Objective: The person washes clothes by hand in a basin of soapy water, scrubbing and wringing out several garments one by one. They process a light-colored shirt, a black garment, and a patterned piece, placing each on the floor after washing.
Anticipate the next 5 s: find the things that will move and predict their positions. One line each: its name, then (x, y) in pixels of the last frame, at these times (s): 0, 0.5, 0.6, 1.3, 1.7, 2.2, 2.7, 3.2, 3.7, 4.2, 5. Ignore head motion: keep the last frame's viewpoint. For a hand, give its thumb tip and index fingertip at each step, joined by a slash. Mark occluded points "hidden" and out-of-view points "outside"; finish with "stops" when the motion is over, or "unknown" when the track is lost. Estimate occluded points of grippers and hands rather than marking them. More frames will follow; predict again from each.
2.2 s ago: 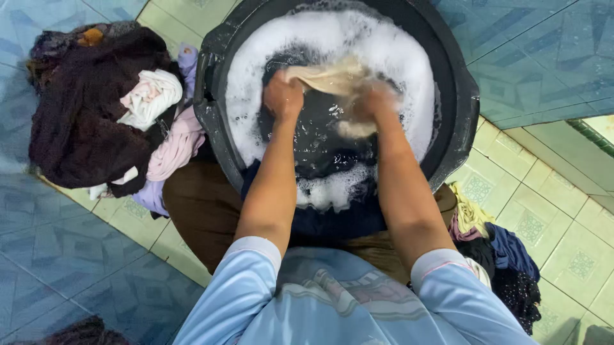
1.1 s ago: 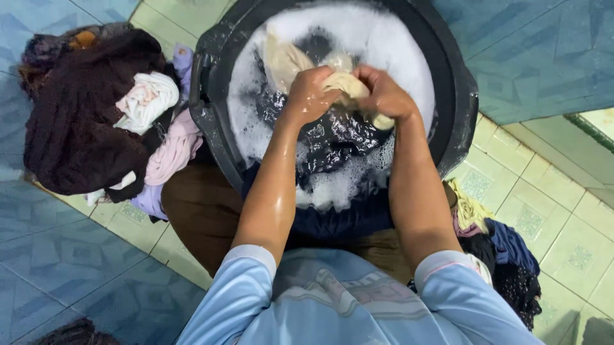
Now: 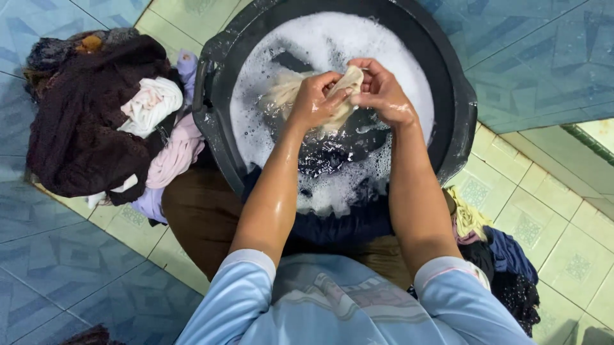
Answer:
cream-colored garment: (328, 98) (331, 102) (331, 102) (327, 96) (322, 96) (300, 103) (321, 97) (337, 65) (337, 96) (327, 118) (347, 83)
left hand: (350, 93)/(348, 79) (345, 89)/(337, 80) (338, 81)/(336, 79) (333, 73)/(335, 81) (343, 107)/(335, 77) (322, 114)/(321, 107) (343, 77)/(345, 66) (327, 35)/(340, 18) (311, 96)/(308, 86) (311, 106)/(303, 98) (303, 81)/(293, 66)
right hand: (354, 92)/(353, 63) (350, 82)/(349, 77) (353, 76)/(349, 75) (358, 67)/(355, 60) (346, 83)/(347, 77) (332, 108)/(333, 103) (348, 84)/(347, 61) (311, 122)/(308, 106) (340, 108)/(356, 84) (339, 119)/(332, 102) (348, 84)/(354, 68)

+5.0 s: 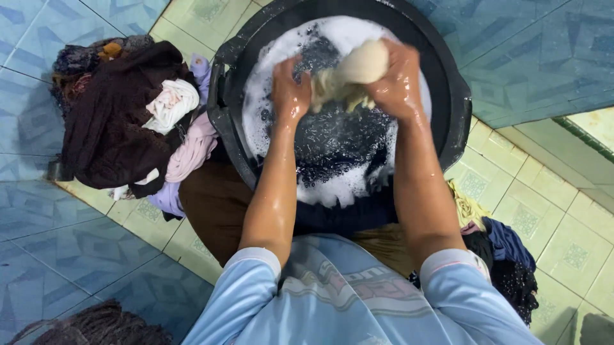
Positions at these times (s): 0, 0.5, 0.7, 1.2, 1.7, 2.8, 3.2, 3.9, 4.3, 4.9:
cream-colored garment: (351, 75) (354, 109) (336, 113) (363, 59) (333, 107) (335, 100) (342, 87) (335, 105) (341, 102) (360, 99)
left hand: (308, 73)/(297, 59) (328, 121)/(322, 113) (335, 97)/(330, 92) (369, 100)/(345, 49) (338, 151)/(333, 118) (332, 133)/(325, 114) (359, 118)/(333, 79) (319, 135)/(315, 125) (352, 143)/(338, 97) (377, 86)/(371, 56)
right hand: (351, 74)/(358, 59) (332, 116)/(341, 101) (332, 118)/(340, 98) (352, 62)/(367, 37) (339, 127)/(341, 119) (341, 123)/(337, 110) (338, 97)/(339, 82) (340, 119)/(343, 106) (338, 113)/(342, 106) (400, 88)/(345, 87)

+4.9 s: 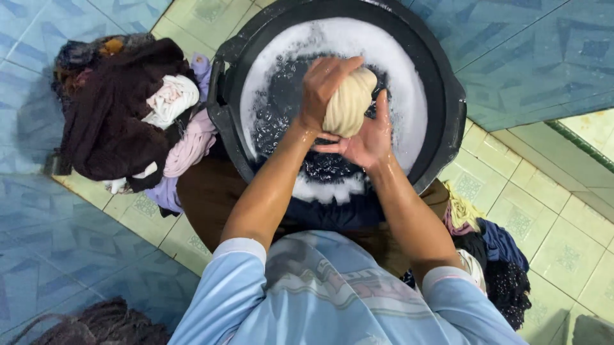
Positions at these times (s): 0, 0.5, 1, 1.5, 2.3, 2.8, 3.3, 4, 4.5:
cream-colored garment: (349, 101) (339, 110) (336, 99) (346, 124) (330, 66) (301, 69) (198, 102) (128, 110) (118, 100)
left hand: (365, 88)/(359, 59) (341, 80)/(333, 70) (310, 80)/(328, 61) (356, 145)/(356, 132) (350, 86)/(344, 88) (292, 83)/(302, 72) (191, 121)/(192, 103) (138, 117)/(82, 104) (214, 115)/(169, 101)
right hand: (388, 90)/(335, 89) (364, 92)/(326, 95) (356, 136)/(360, 120) (359, 72)/(369, 79) (322, 132)/(318, 120) (334, 120)/(333, 94) (255, 84)/(243, 86) (173, 139)/(183, 132) (209, 119)/(206, 117)

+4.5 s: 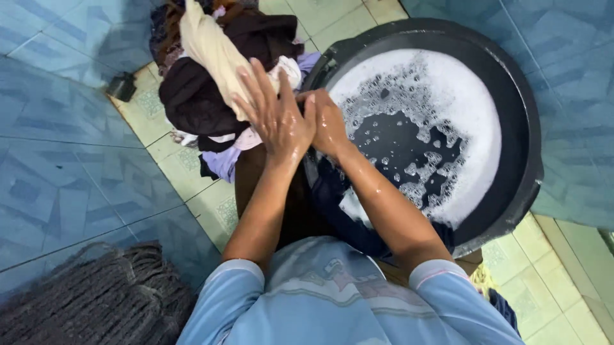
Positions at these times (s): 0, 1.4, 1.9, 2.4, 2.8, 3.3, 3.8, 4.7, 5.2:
black garment: hidden (390, 155) (427, 104) (447, 115) (460, 124) (423, 117) (395, 97) (409, 96) (418, 103)
left hand: (311, 100)/(280, 72) (394, 148)/(390, 140) (389, 76)/(391, 60) (407, 119)/(392, 83) (397, 128)/(398, 110) (414, 80)/(408, 75) (372, 64)/(339, 54) (393, 77)/(389, 70) (388, 128)/(384, 102)
right hand: (303, 101)/(298, 98) (401, 149)/(406, 148) (456, 105)/(452, 106) (476, 108)/(470, 106) (504, 122)/(520, 90) (485, 120)/(507, 119) (399, 141)/(406, 128) (406, 133)/(414, 123) (457, 124)/(463, 122)

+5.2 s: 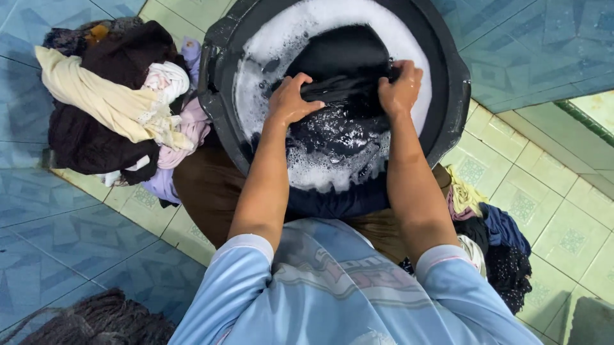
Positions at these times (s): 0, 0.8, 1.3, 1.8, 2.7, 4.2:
black garment: (341, 69) (340, 72) (328, 71) (332, 76) (339, 86) (337, 122)
left hand: (322, 106)/(308, 81) (313, 86)/(303, 83) (327, 80)/(320, 93) (342, 115)/(350, 89) (331, 119)/(327, 103) (322, 121)/(327, 109)
right hand: (388, 74)/(393, 70) (348, 99)/(360, 88) (333, 95)/(344, 81) (347, 100)/(345, 85) (358, 107)/(359, 95) (350, 129)/(347, 114)

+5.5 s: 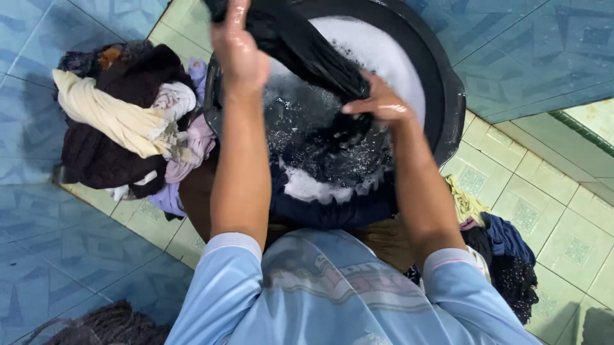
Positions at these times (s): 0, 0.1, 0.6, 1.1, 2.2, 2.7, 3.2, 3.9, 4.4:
black garment: (307, 53) (313, 50) (336, 103) (362, 65) (352, 98) (370, 57) (346, 116) (373, 63) (351, 104)
left hand: (241, 0)/outside (225, 4)/outside (333, 117)/(317, 99) (373, 107)/(347, 54) (362, 132)/(334, 76) (385, 101)/(349, 46) (346, 131)/(331, 92) (373, 103)/(350, 70) (351, 135)/(329, 87)
right hand: (345, 110)/(361, 73) (356, 99)/(360, 62) (349, 112)/(353, 93) (368, 80)/(369, 54) (355, 102)/(352, 84) (365, 67)/(381, 41) (354, 120)/(351, 104) (376, 68)/(389, 38) (358, 119)/(363, 109)

